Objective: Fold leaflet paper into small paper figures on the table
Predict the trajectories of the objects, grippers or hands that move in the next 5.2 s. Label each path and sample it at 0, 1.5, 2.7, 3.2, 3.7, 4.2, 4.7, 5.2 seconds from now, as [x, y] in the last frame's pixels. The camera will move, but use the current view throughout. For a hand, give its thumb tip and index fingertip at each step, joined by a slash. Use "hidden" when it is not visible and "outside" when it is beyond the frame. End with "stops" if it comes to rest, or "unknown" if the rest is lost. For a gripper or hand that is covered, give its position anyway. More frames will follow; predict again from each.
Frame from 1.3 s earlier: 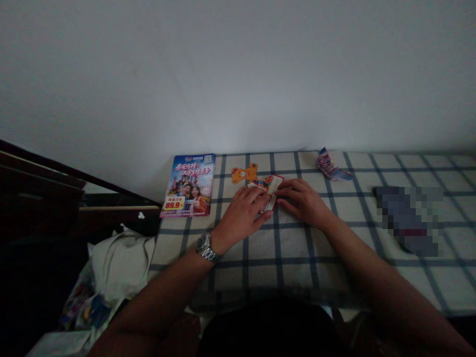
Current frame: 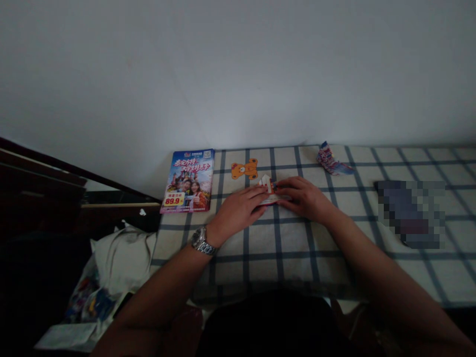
left hand: [265, 208]/[271, 196] [264, 195]/[267, 191] [271, 207]/[271, 196] [268, 206]/[270, 199] stops
right hand: [278, 203]/[274, 195] [277, 192]/[276, 193] [278, 200]/[271, 194] stops

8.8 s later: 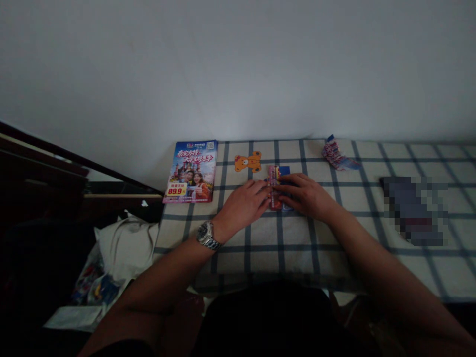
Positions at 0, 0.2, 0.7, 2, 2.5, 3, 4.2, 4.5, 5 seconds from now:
right hand: [282, 198]/[273, 189] [284, 195]/[277, 191] [285, 195]/[277, 191] [282, 185]/[279, 185] [282, 192]/[278, 188] [282, 204]/[277, 192] [282, 183]/[281, 183] [281, 174]/[281, 176] [280, 165]/[280, 167]

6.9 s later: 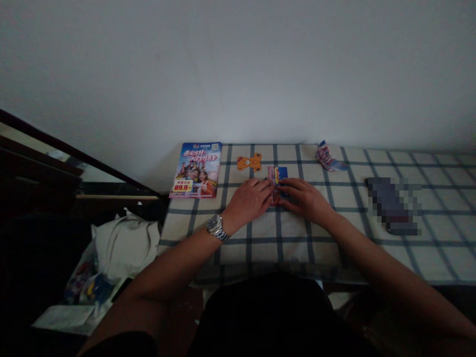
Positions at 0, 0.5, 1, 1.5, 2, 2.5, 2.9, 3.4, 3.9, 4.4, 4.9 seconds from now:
left hand: [272, 197]/[275, 188] [273, 198]/[276, 188] [278, 202]/[279, 190] [274, 198]/[274, 185] [270, 196]/[271, 184] [272, 196]/[275, 189] [267, 195]/[269, 188] [265, 185]/[264, 179] [263, 184]/[264, 168] [274, 204]/[279, 199] [274, 206]/[282, 198]
right hand: [281, 202]/[276, 190] [283, 193]/[277, 183] [282, 194]/[276, 183] [282, 197]/[277, 189] [283, 196]/[277, 188] [285, 194]/[279, 187] [290, 190]/[284, 187] [294, 185]/[291, 180] [291, 185]/[290, 180] [290, 186]/[289, 176] [286, 192]/[284, 184]

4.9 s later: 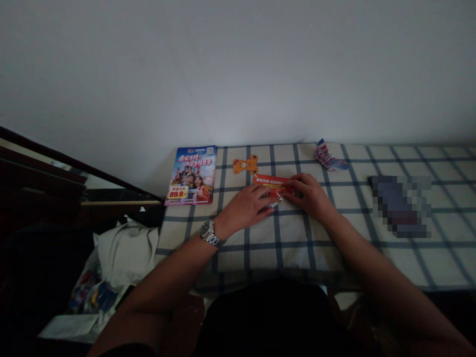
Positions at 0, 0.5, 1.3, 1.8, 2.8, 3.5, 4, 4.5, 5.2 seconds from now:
left hand: [273, 209]/[280, 201] [273, 209]/[277, 202] [267, 198]/[269, 187] [269, 202]/[269, 186] [268, 200]/[273, 194] [265, 194]/[269, 187] [264, 191]/[270, 185] [264, 192]/[271, 187] [272, 203]/[275, 193]
right hand: [284, 194]/[283, 186] [284, 195]/[280, 188] [282, 201]/[277, 195] [282, 200]/[274, 189] [281, 201]/[277, 195] [281, 191]/[279, 189] [278, 186]/[277, 184] [278, 185]/[276, 182] [282, 189]/[275, 176]

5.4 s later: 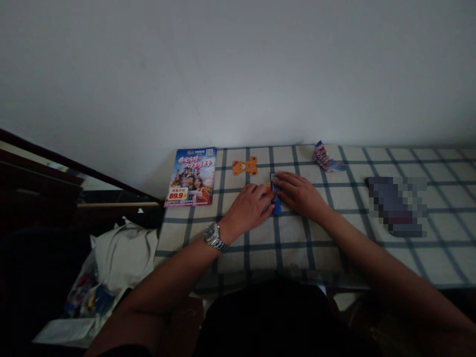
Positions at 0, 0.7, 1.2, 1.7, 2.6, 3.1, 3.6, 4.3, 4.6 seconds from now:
left hand: [274, 206]/[274, 197] [273, 205]/[276, 195] [273, 206]/[277, 194] [274, 206]/[276, 194] [272, 204]/[276, 194] [265, 203]/[276, 194] [265, 203]/[276, 194] [272, 200]/[277, 193] [273, 201]/[276, 192]

